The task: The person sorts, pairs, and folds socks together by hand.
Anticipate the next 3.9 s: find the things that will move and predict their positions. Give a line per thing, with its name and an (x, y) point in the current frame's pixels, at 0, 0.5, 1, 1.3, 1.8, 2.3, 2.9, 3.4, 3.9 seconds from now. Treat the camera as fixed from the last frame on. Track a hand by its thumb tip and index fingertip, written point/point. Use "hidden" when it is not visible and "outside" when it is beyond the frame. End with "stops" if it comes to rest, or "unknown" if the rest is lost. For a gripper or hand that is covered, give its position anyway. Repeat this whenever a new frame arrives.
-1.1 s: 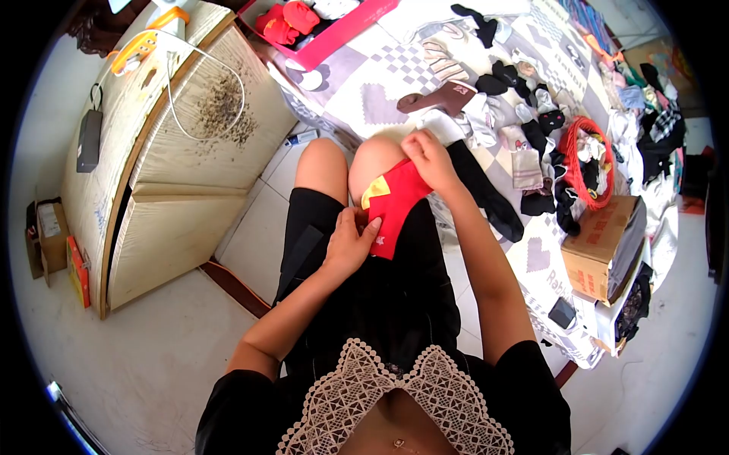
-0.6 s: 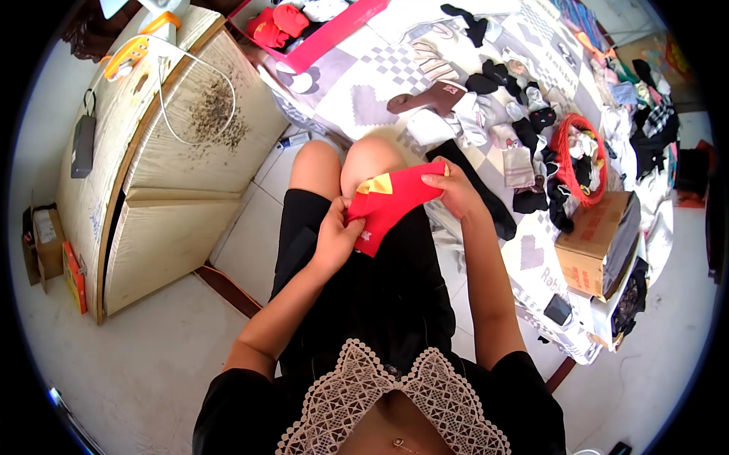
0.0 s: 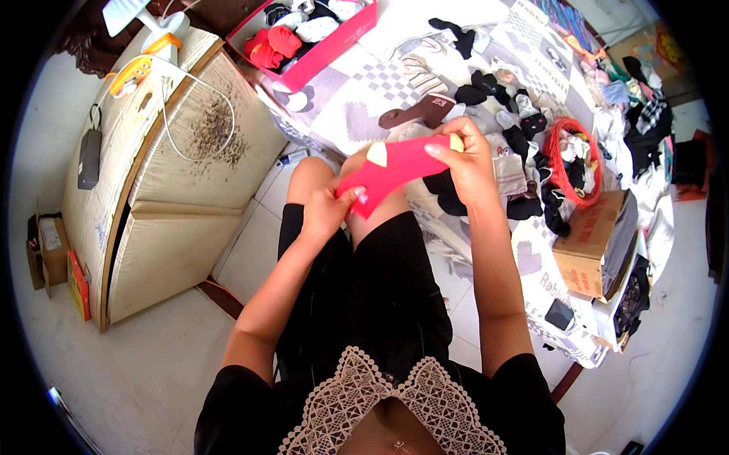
pair of red and yellow socks: (394, 167) (360, 218) (374, 213) (373, 209) (379, 215) (380, 212) (386, 217) stops
left hand: (364, 191)/(354, 196) (333, 180)/(349, 176) (349, 166)/(337, 165) (362, 181)/(357, 173) (384, 176)/(386, 163) (376, 142)/(373, 147) (375, 245)/(384, 234) (378, 266)/(381, 263) (388, 282)/(392, 259)
right hand: (429, 146)/(443, 134) (392, 262)/(391, 258) (385, 271)/(382, 262) (383, 274)/(381, 262) (383, 278)/(382, 268) (377, 278)/(379, 273) (419, 258)/(418, 250) (409, 276)/(410, 270) (407, 269)/(409, 259)

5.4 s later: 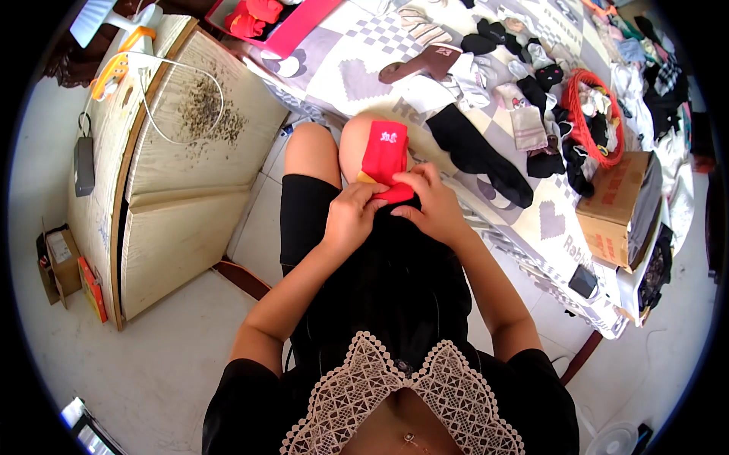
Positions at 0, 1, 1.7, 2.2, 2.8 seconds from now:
pair of red and yellow socks: (385, 163) (393, 163) (392, 162) (397, 164) (428, 162)
left hand: (383, 199)/(382, 188) (393, 180)/(379, 168) (379, 167)/(385, 146) (388, 185)/(391, 157) (420, 164)/(424, 150)
right hand: (393, 204)/(405, 184) (403, 169)/(406, 165) (398, 174)/(408, 159) (397, 177)/(407, 164) (461, 155)/(445, 149)

